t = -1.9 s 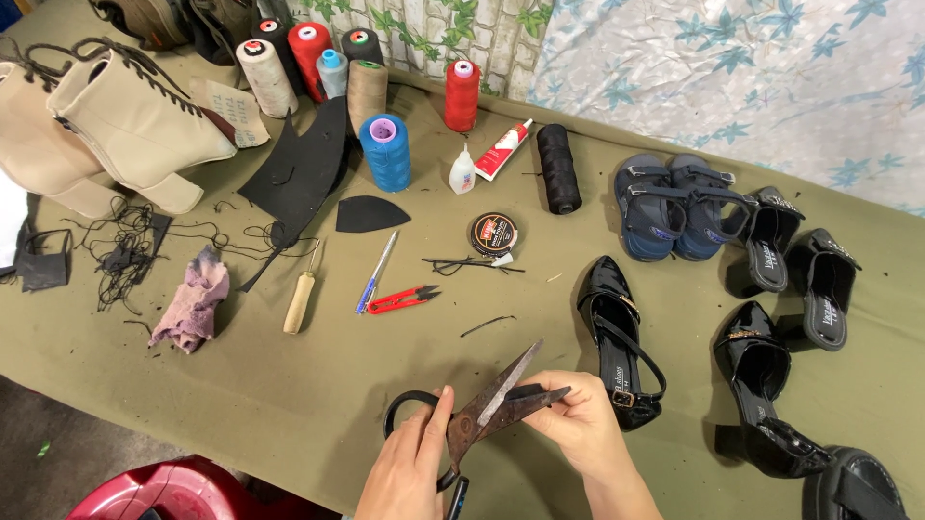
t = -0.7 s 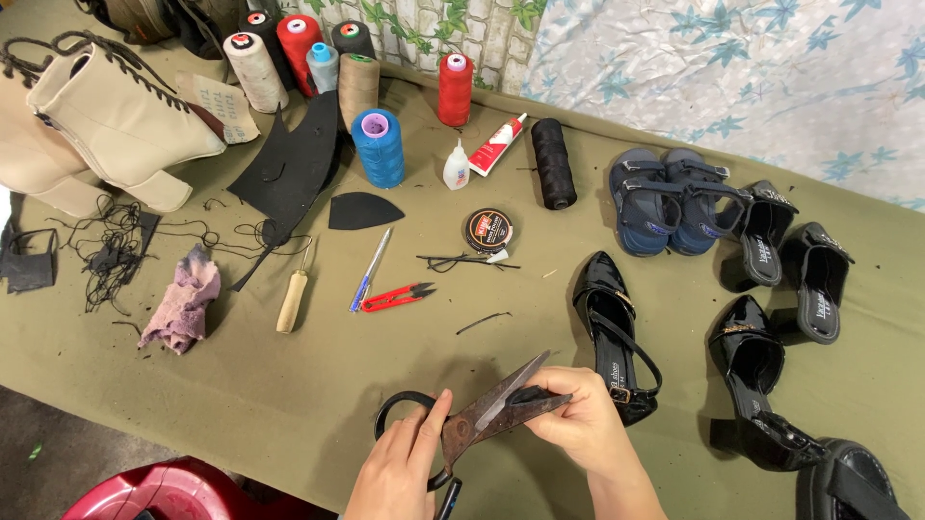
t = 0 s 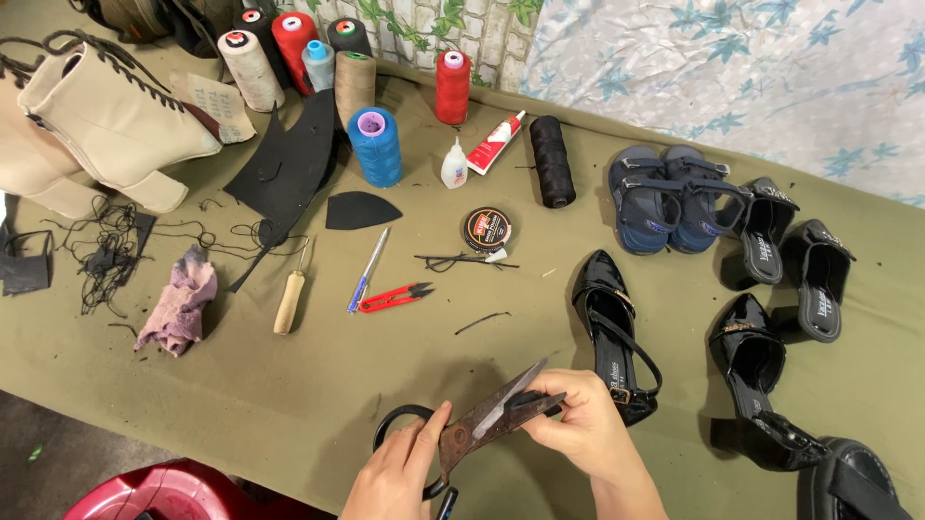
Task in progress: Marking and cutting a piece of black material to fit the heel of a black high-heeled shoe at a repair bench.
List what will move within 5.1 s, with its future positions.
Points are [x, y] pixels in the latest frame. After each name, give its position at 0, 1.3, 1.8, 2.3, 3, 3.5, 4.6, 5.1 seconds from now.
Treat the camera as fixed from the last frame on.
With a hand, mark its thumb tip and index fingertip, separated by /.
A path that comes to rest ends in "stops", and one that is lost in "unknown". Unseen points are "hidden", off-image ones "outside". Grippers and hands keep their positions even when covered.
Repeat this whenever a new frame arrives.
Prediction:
large rusty scissors with black handles: [458, 438] [464, 432] [460, 437] [466, 436] [464, 430] [466, 431] [462, 417] [458, 419]
small black rubber heel piece: [529, 400] [524, 396] [521, 396] [519, 404] [519, 393] [511, 399] [498, 388] [498, 391]
left hand: [411, 484]/[443, 405] [405, 475]/[445, 399] [405, 483]/[443, 405] [413, 479]/[449, 403] [419, 473]/[445, 395] [422, 476]/[449, 399] [432, 475]/[445, 385] [423, 470]/[442, 389]
right hand: [526, 418]/[509, 415] [536, 414]/[516, 407] [530, 409]/[514, 409] [540, 423]/[513, 416] [531, 403]/[518, 400] [531, 409]/[510, 403] [503, 382]/[505, 389] [506, 387]/[507, 390]

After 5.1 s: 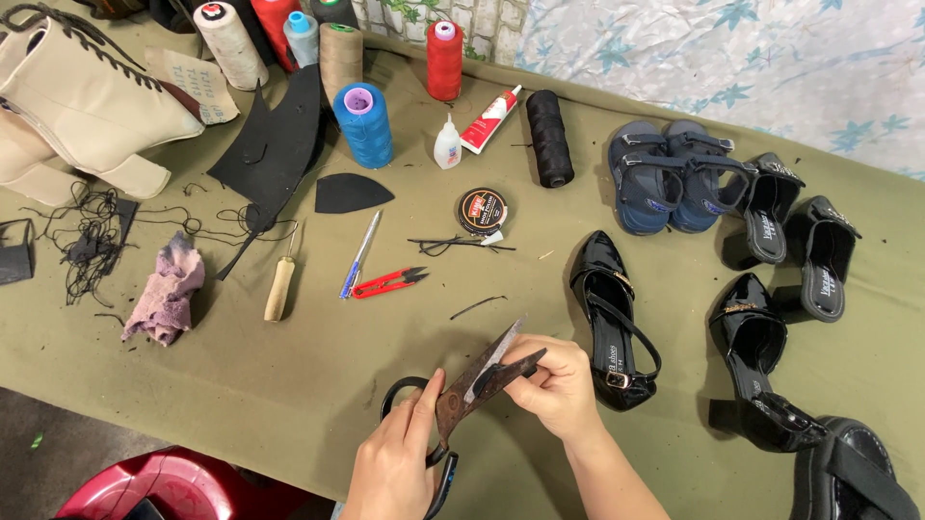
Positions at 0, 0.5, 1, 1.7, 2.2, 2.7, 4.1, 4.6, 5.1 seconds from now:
large rusty scissors with black handles: [452, 404] [454, 399] [460, 402] [457, 409] [453, 406] [457, 411] [410, 388] [404, 390] [446, 407]
small black rubber heel piece: [491, 377] [505, 372] [497, 380] [497, 390] [495, 381] [502, 383] [516, 340] [516, 340] [503, 367]
left hand: [418, 456]/[435, 375] [412, 446]/[426, 368] [429, 453]/[437, 370] [402, 453]/[435, 379] [415, 452]/[427, 374] [419, 461]/[435, 378] [412, 415]/[426, 380] [390, 458]/[398, 369] [412, 462]/[418, 374]
right hand: [499, 374]/[501, 376] [504, 381]/[495, 372] [495, 383]/[498, 384] [517, 391]/[503, 383] [496, 382]/[491, 375] [503, 386]/[500, 383] [541, 335]/[507, 335] [517, 346]/[500, 330] [491, 375]/[482, 369]

